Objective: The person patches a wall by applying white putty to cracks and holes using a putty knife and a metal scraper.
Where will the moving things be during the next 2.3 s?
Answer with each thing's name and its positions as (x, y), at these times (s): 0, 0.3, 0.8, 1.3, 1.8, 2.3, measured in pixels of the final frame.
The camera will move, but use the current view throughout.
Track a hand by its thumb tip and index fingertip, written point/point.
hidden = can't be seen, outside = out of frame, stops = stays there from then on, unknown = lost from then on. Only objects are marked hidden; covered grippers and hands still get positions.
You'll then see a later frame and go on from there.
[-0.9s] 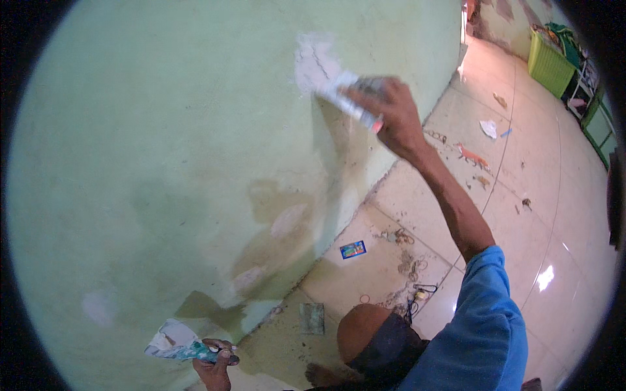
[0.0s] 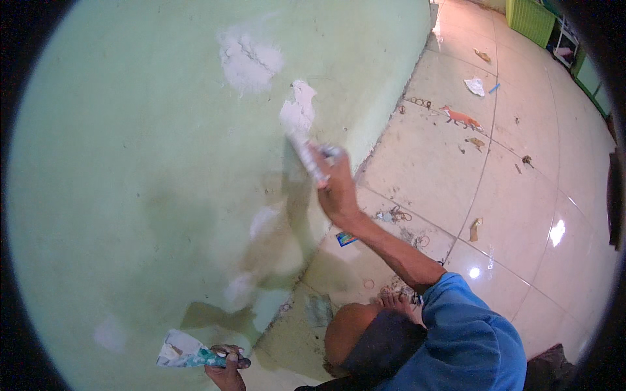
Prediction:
flat rectangular metal scraper with red corner: (311, 160) (303, 151) (312, 131) (308, 101) (304, 104) (315, 140)
right hand: (321, 165)/(313, 131) (322, 152)/(311, 122) (313, 148)/(304, 117) (321, 122)/(303, 100) (324, 128)/(303, 111) (326, 160)/(314, 134)

